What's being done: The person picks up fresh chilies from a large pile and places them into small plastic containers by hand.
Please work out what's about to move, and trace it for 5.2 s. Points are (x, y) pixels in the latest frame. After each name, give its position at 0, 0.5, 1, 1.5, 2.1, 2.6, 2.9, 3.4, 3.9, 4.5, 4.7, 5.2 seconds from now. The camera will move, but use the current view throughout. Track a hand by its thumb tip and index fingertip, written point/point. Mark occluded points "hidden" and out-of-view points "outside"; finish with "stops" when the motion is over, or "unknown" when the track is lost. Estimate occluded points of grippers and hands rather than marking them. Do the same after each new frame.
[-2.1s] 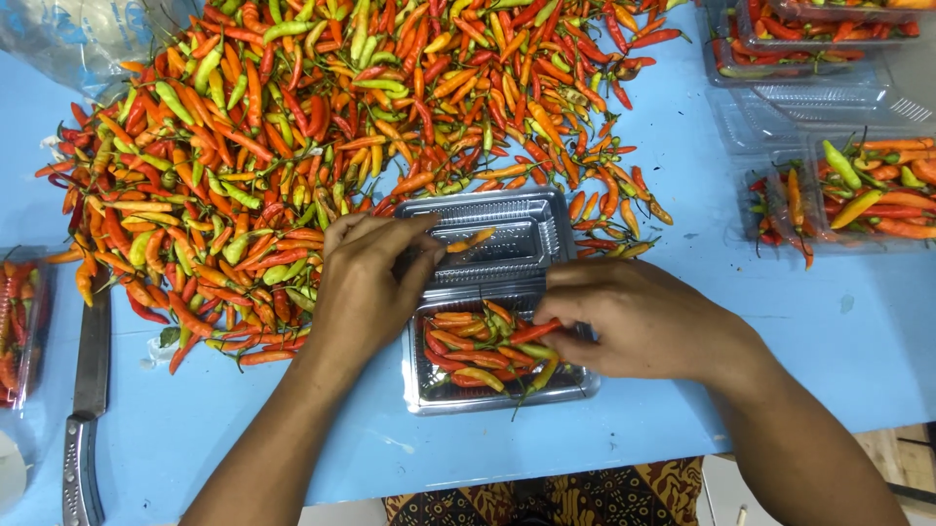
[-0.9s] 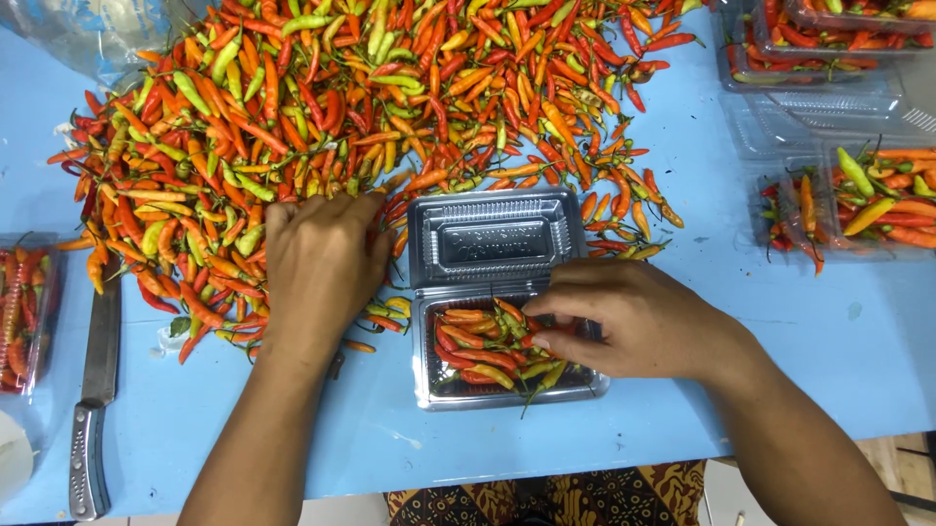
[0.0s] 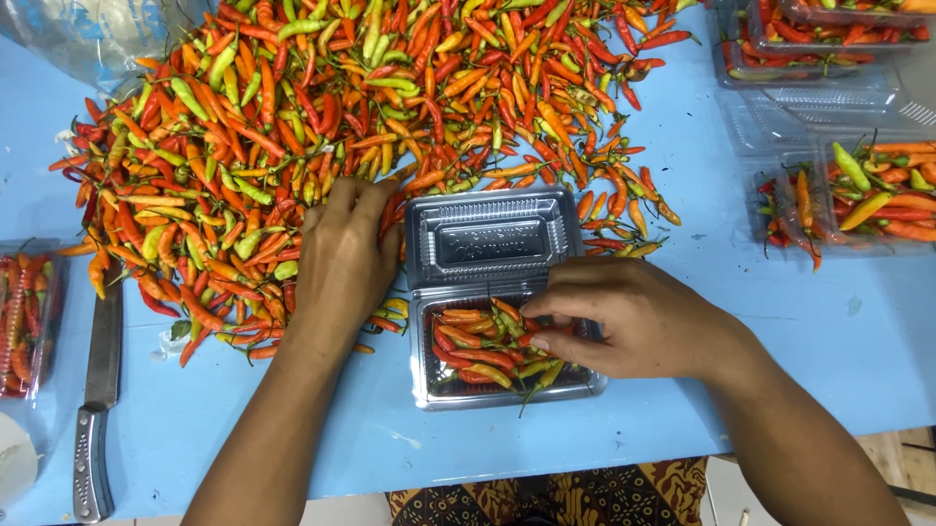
red-orange chili: (390, 209) (362, 197) (521, 323) (513, 322) (520, 321) (518, 323) (518, 323) (518, 323) (518, 323) (518, 323) (518, 323) hidden
small bunch of red and orange chilies: hidden hidden hidden hidden hidden hidden hidden hidden (434, 74) (493, 130) (519, 249) (500, 330)
left hand: (392, 229)/(396, 177) (359, 208)/(364, 174) (503, 334)/(507, 326) (501, 330)/(504, 320) (499, 318)/(488, 296) (331, 189)/(315, 176) (294, 180)/(273, 164) (306, 186)/(274, 162) (303, 190)/(278, 159) (322, 196)/(289, 160) (345, 205)/(318, 163) (476, 327)/(470, 298)
right hand: (533, 342)/(526, 324) (534, 342)/(527, 321) (538, 319)/(541, 295) (538, 332)/(543, 327) (541, 315)/(537, 307) (494, 222)/(495, 210) (462, 78)/(413, 53) (457, 86)/(416, 50) (459, 88)/(431, 72) (479, 147)/(467, 112) (518, 265)/(496, 232) (513, 345)/(488, 321)

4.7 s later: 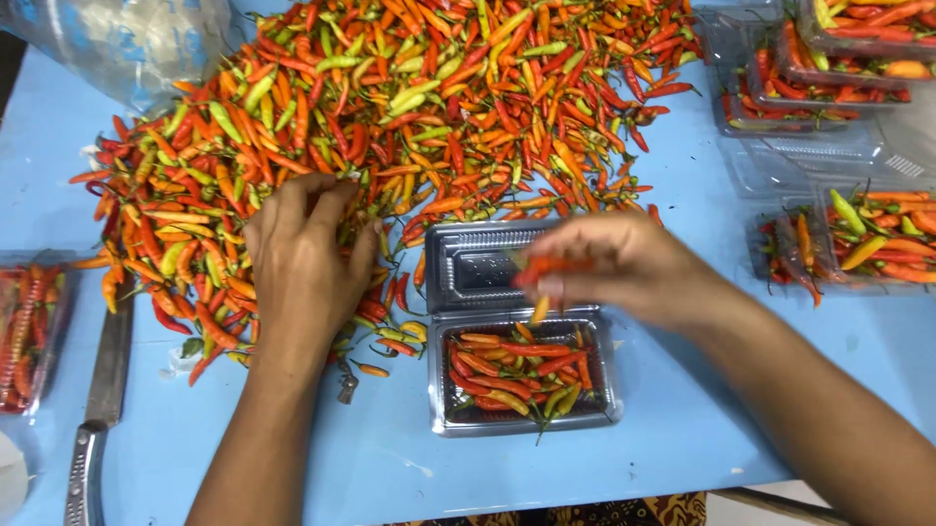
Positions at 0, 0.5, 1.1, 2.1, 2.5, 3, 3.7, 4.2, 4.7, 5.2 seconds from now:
small bunch of red and orange chilies: (544, 275) (527, 353) (554, 344) (539, 344) (529, 344) stops
yellow chili: hidden hidden hidden hidden hidden hidden hidden (309, 197) (473, 336) (463, 386)
left hand: (375, 227)/(353, 186) (509, 349)/(503, 320) (502, 366)/(523, 354) (500, 354)/(521, 330) (466, 330)/(494, 316) (332, 212)/(325, 194) (321, 221)/(302, 187) (311, 184)/(302, 178) (460, 316)/(459, 296) (477, 362)/(457, 343)
right hand: (544, 290)/(523, 258) (543, 367)/(517, 344) (579, 364)/(569, 346) (574, 369)/(592, 367) (571, 366)/(587, 365) (570, 342)/(572, 331) (564, 332)/(571, 322) (565, 337)/(571, 324) (568, 328)/(573, 314) (567, 328)/(572, 311)

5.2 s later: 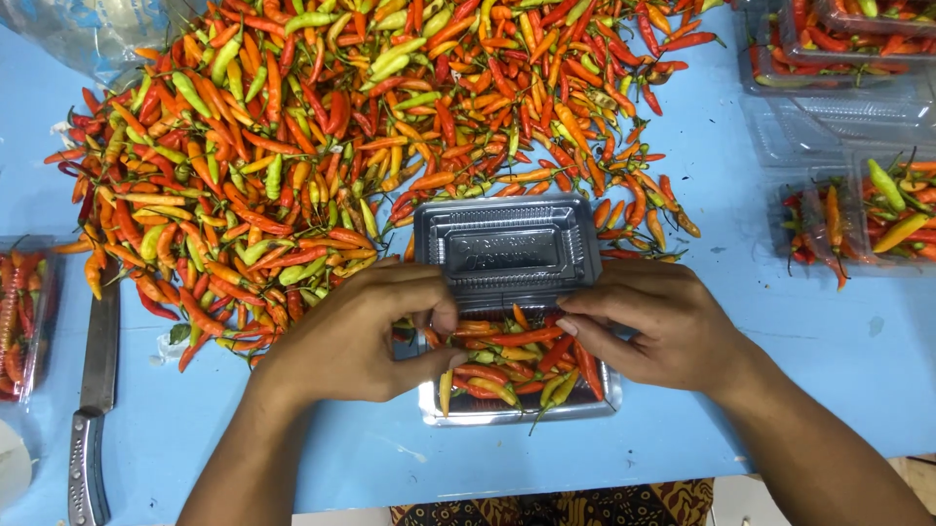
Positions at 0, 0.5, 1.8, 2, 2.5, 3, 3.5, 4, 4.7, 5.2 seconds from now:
yellow chili: (446, 387) (464, 370) (453, 373) (453, 373) (453, 373) (453, 373) hidden hidden hidden hidden
small bunch of green and orange chilies: hidden hidden hidden hidden (294, 164) (425, 267) (515, 354) (508, 345) (500, 347) (491, 348)
left hand: (464, 359)/(441, 340) (454, 368)/(462, 350) (281, 177)/(290, 142) (289, 177)/(292, 144) (290, 173)/(291, 157) (435, 280)/(425, 243) (529, 374)/(539, 348) (492, 382)/(481, 350) (483, 368)/(485, 371) (491, 369)/(500, 350)
right hand: (560, 324)/(566, 306) (559, 325)/(564, 307) (567, 320)/(556, 319) (568, 319)/(558, 320) (567, 321)/(558, 320) (569, 323)/(560, 311) (540, 363)/(549, 340) (574, 345)/(567, 331) (577, 347)/(560, 355) (563, 349)/(550, 345)

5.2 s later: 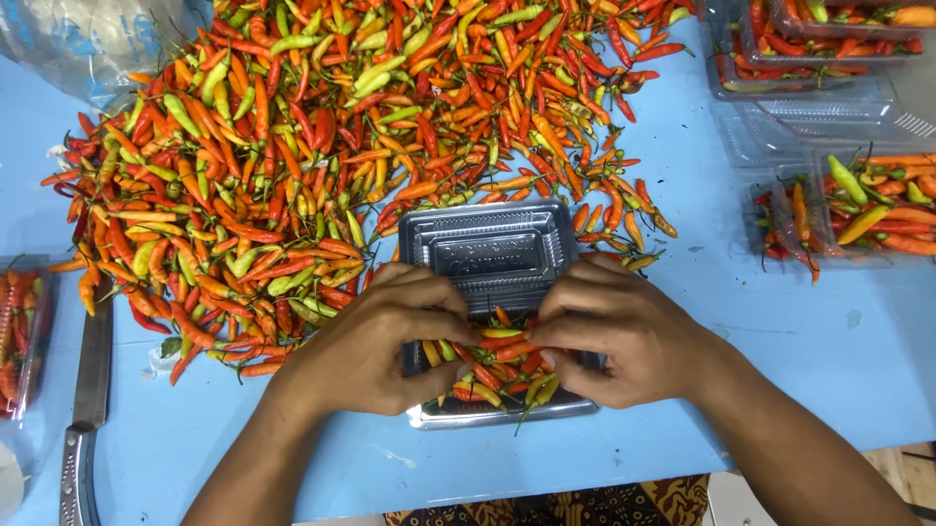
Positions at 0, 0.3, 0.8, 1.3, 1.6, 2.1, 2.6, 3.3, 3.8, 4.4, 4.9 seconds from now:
pair of orange and red chilies: hidden hidden hidden hidden (279, 175) (271, 166) (496, 321) (510, 332) (500, 336) stops
left hand: (472, 368)/(481, 349) (385, 234)/(383, 225) (280, 198)/(262, 187) (312, 192)/(271, 175) (294, 198)/(279, 175) (280, 186)/(257, 161) (477, 345)/(490, 323) (470, 350)/(476, 339) (464, 343)/(473, 329) (429, 274)/(424, 262) (411, 247)/(399, 217)
right hand: (539, 346)/(527, 342) (533, 330)/(536, 321) (545, 324)/(536, 330) (544, 329)/(535, 335) (544, 328)/(535, 339) (543, 327)/(536, 339) (557, 319)/(554, 281) (564, 322)/(560, 320) (550, 341)/(543, 343) (567, 267)/(574, 236) (565, 264)/(570, 224)

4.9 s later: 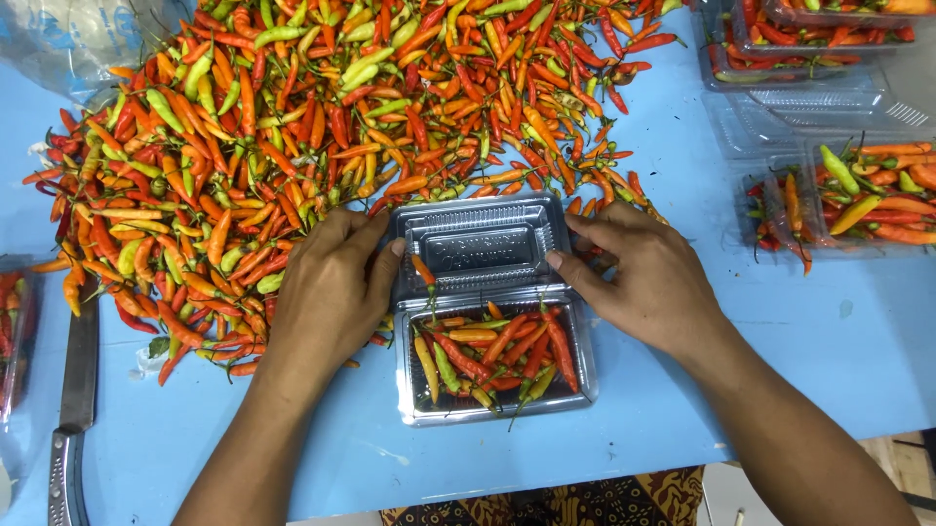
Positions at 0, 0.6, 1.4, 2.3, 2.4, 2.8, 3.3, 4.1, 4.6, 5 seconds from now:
short orange chili with green stem: (423, 270) (423, 270) (423, 270) (423, 270) (423, 270) (423, 270) (423, 270) (407, 276) (406, 255) hidden
left hand: (400, 243)/(387, 213) (398, 243)/(390, 204) (398, 243)/(387, 201) (388, 234)/(365, 183) (391, 240)/(368, 190) (402, 264)/(404, 277) (407, 246)/(402, 273) (397, 234)/(403, 244) (383, 222)/(414, 245) (388, 228)/(409, 255)
right hand: (556, 259)/(560, 218) (552, 266)/(564, 206) (556, 263)/(554, 216) (567, 250)/(571, 233) (564, 255)/(566, 252) (569, 242)/(566, 258) (569, 241)/(567, 243) (435, 289)/(435, 271) (420, 279)/(413, 264) (472, 355)/(474, 372)

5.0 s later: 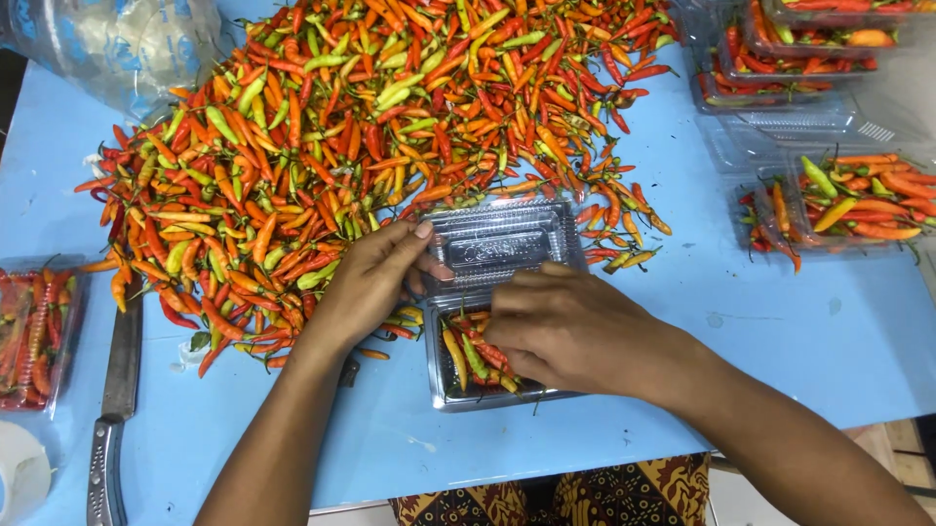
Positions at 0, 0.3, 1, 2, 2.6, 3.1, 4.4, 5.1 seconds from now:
clear plastic clamshell container: (509, 302) (504, 300) (511, 295) (557, 293) (780, 366) (834, 345) (838, 361) (834, 336)
left hand: (427, 226)/(441, 254) (441, 247)/(448, 257) (437, 259)/(447, 268) (487, 339)/(504, 264) (742, 388)/(731, 328) (767, 355)/(746, 293) (786, 326)/(772, 364) (773, 294)/(760, 323)
right hand: (506, 335)/(508, 351) (534, 323)/(528, 325) (600, 268)/(595, 275) (670, 330)/(662, 266) (897, 406)/(886, 368) outside outside outside

